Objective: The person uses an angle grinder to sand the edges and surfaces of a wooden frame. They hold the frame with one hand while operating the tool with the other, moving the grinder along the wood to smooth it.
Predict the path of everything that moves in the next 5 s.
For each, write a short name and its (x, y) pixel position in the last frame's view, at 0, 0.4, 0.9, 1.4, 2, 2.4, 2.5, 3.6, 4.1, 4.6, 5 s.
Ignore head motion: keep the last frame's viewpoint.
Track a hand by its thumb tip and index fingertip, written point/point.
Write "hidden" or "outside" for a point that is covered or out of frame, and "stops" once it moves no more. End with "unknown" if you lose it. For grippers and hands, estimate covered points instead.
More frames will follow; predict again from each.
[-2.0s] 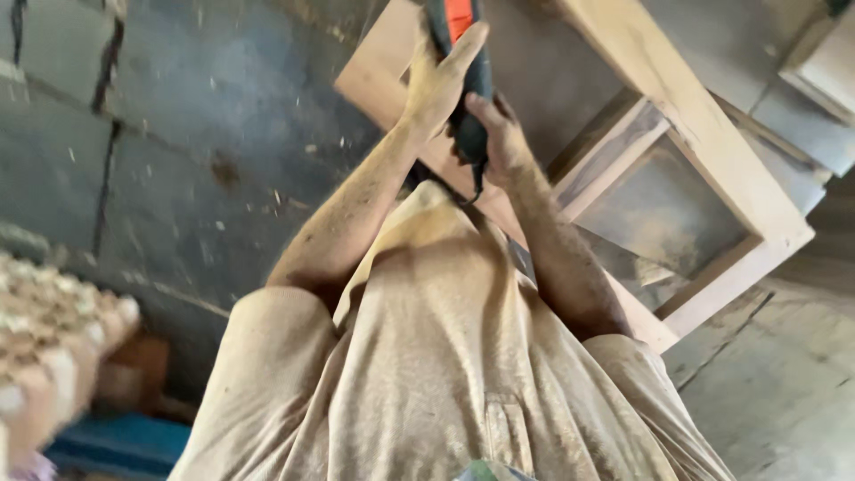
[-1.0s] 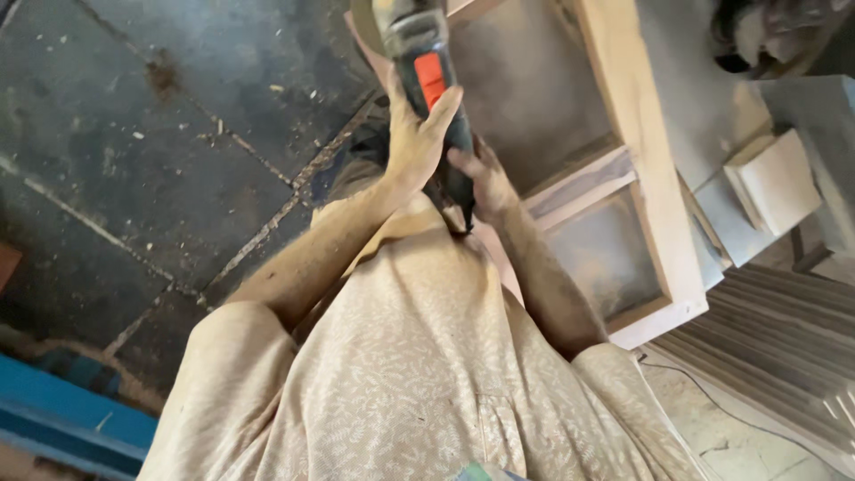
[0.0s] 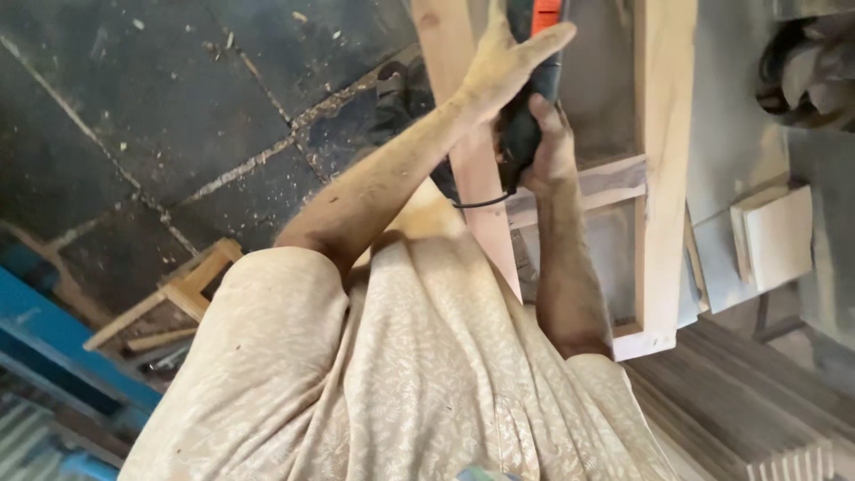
dark angle grinder with orange switch: (537, 47) (434, 81) (430, 125) (491, 135) (472, 78) (475, 169) (476, 182) (404, 65) (426, 49) (447, 90) (467, 165)
left hand: (565, 34)/(526, 3) (448, 53)/(426, 29) (451, 142)/(422, 102) (510, 162)/(479, 105) (498, 78)/(457, 59) (502, 183)/(458, 153) (503, 200)/(461, 166) (426, 60)/(390, 47) (447, 54)/(414, 38) (468, 109)/(453, 94) (485, 201)/(465, 153)
right hand: (540, 97)/(513, 99) (437, 117)/(425, 107) (444, 192)/(434, 179) (490, 206)/(476, 194) (485, 140)/(469, 132) (490, 230)/(474, 219) (493, 244)/(477, 232) (428, 119)/(418, 131) (437, 109)/(427, 112) (455, 157)/(442, 157) (468, 243)/(461, 219)

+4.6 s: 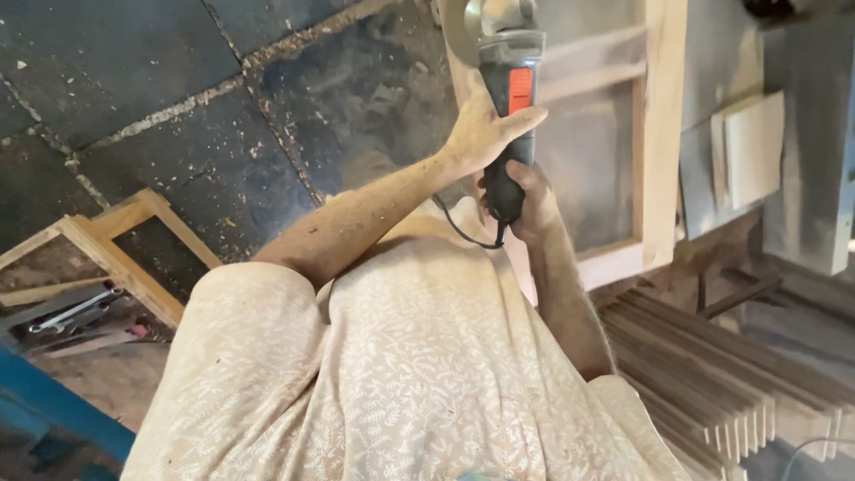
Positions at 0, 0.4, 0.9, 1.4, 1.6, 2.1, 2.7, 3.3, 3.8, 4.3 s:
dark angle grinder with orange switch: (510, 91) (530, 174) (509, 235) (465, 97) (443, 138) (502, 296) (532, 451) (527, 444) (548, 343) (551, 373)
wooden frame with center crossbar: (577, 69) (577, 69) (577, 69) (577, 69) (577, 69) (577, 69) (640, 217) (659, 222) (699, 446) (699, 446)
left hand: (538, 114)/(515, 95) (555, 216)/(530, 162) (529, 287)/(506, 222) (489, 126)/(461, 68) (465, 172)/(449, 117) (504, 342)/(506, 282) (497, 338)/(554, 294) (519, 234)/(569, 197) (529, 331)/(531, 294) (561, 403)/(556, 372)
right hand: (513, 164)/(492, 161) (523, 256)/(509, 227) (492, 317)/(484, 281) (434, 190)/(447, 150) (426, 235)/(438, 187) (458, 352)/(463, 316) (488, 465)/(496, 433) (485, 458)/(490, 428) (502, 371)/(516, 341) (515, 390)/(517, 364)

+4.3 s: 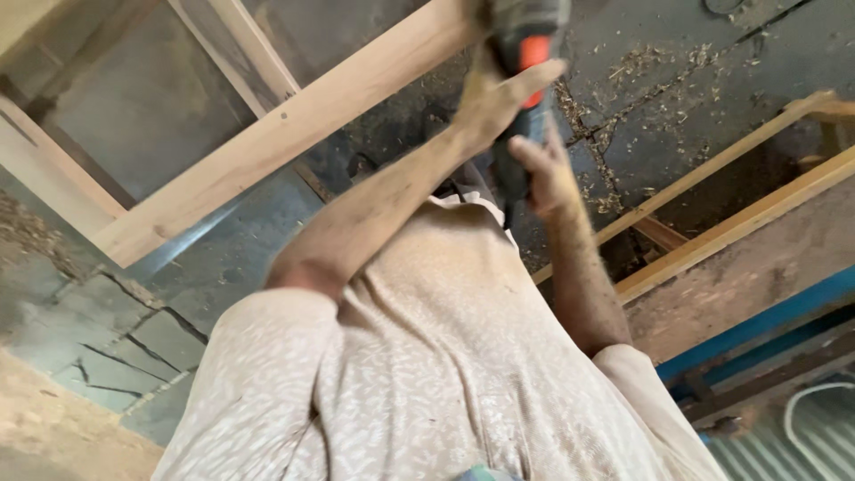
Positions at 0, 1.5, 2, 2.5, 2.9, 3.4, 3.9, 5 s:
dark angle grinder with orange switch: (526, 64) (385, 150) (618, 50) (574, 50) (472, 76) (366, 122) (252, 200) (507, 103)
left hand: (558, 69)/(538, 45) (405, 150)/(379, 135) (660, 47)/(625, 26) (608, 44)/(556, 23) (489, 72)/(445, 57) (372, 119)/(354, 109) (252, 188)/(244, 181) (530, 108)/(481, 87)
right hand: (515, 145)/(523, 100) (434, 209)/(427, 166) (619, 120)/(598, 94) (585, 117)/(562, 99) (506, 138)/(491, 127) (405, 176)/(396, 147) (303, 243)/(299, 197) (548, 170)/(534, 138)

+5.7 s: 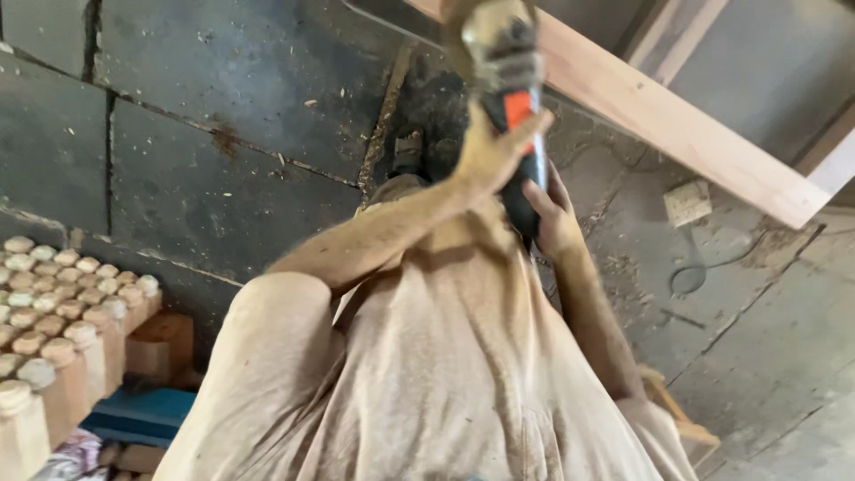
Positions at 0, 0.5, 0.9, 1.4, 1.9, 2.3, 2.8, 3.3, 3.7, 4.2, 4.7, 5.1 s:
dark angle grinder with orange switch: (513, 107) (477, 47) (560, 102) (623, 152) (714, 212) (755, 247) (767, 205) (747, 189) (708, 128) (623, 57) (557, 25) (696, 162)
left hand: (544, 117)/(506, 100) (508, 48)/(459, 25) (601, 121)/(538, 75) (668, 175)/(603, 122) (750, 251)/(707, 194) (780, 284)/(756, 223) (782, 234)/(754, 181) (783, 193)/(760, 174) (735, 142)/(707, 102) (646, 64)/(617, 35) (575, 46)/(559, 20) (708, 189)/(695, 156)
right hand: (530, 184)/(529, 152) (504, 117)/(503, 86) (585, 178)/(572, 152) (652, 220)/(633, 185) (719, 279)/(694, 250) (722, 298)/(712, 272) (735, 239)/(710, 224) (746, 201)/(718, 187) (682, 167)/(672, 153) (597, 108)/(596, 93) (539, 99)/(546, 76) (666, 211)/(664, 191)

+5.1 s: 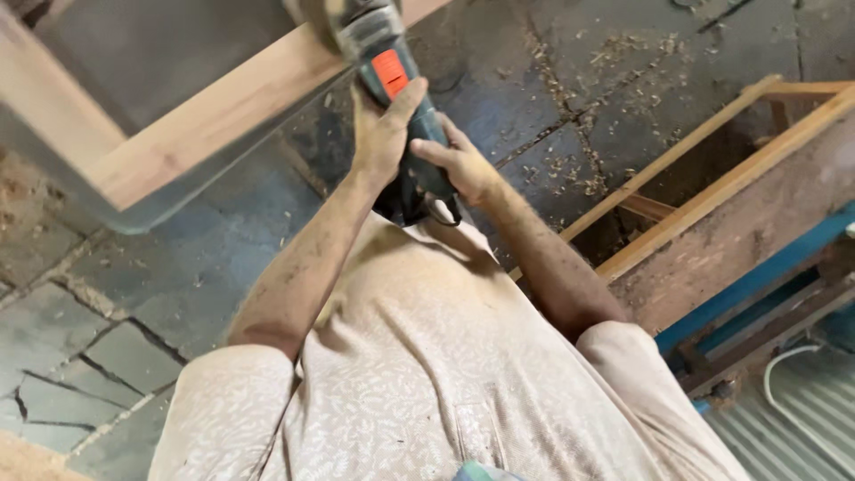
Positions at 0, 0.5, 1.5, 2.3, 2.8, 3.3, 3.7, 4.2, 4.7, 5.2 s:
dark angle grinder with orange switch: (387, 75) (615, 38) (501, 50) (462, 60) (389, 80) (251, 143) (343, 113) (457, 41) outside outside
left hand: (418, 83)/(390, 62) (654, 13)/outside (528, 44)/(486, 22) (483, 51)/(439, 29) (403, 75)/(367, 62) (269, 138)/(247, 131) (371, 113)/(335, 97) (488, 51)/(442, 33) outside outside
right hand: (413, 141)/(411, 111) (612, 69)/(582, 68) (514, 99)/(498, 99) (478, 109)/(464, 99) (415, 130)/(405, 115) (309, 185)/(307, 152) (395, 167)/(390, 129) (488, 118)/(476, 94) (478, 10)/(460, 9) outside

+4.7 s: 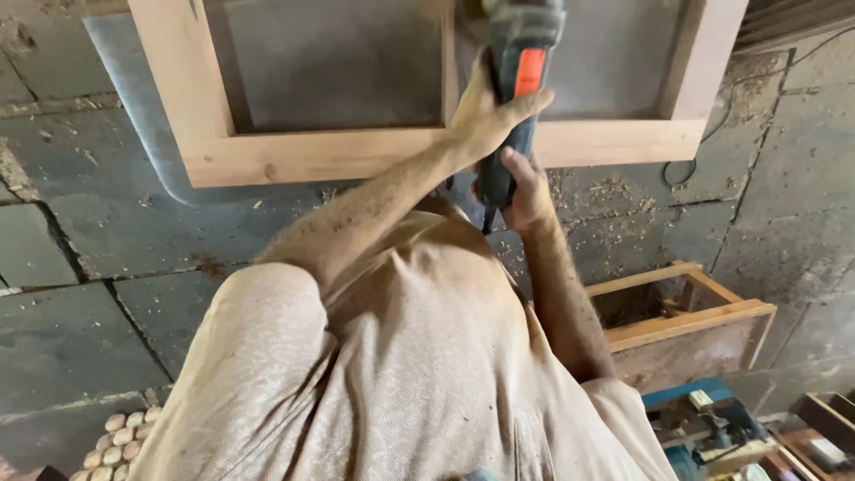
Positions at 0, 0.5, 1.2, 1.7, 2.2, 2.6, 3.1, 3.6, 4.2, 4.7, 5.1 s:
dark angle grinder with orange switch: (518, 75) (506, 44) (503, 76) (501, 123) (518, 188) (533, 64) (525, 93) (507, 137) (528, 207) (545, 80) (525, 78)
left hand: (545, 99)/(511, 57) (534, 48)/(497, 6) (530, 86)/(491, 47) (527, 146)/(493, 102) (546, 221)/(509, 159) (563, 82)/(518, 33) (554, 113)/(516, 65) (532, 157)/(495, 102) (553, 246)/(524, 180) (575, 101)/(538, 43) (554, 90)/(518, 30)
right hand: (506, 150)/(491, 135) (499, 113)/(487, 100) (499, 148)/(487, 139) (500, 197)/(492, 180) (512, 249)/(502, 225) (527, 133)/(509, 121) (519, 160)/(501, 153) (507, 199)/(493, 188) (520, 268)/(507, 249) (535, 145)/(503, 144) (511, 140)/(493, 136)

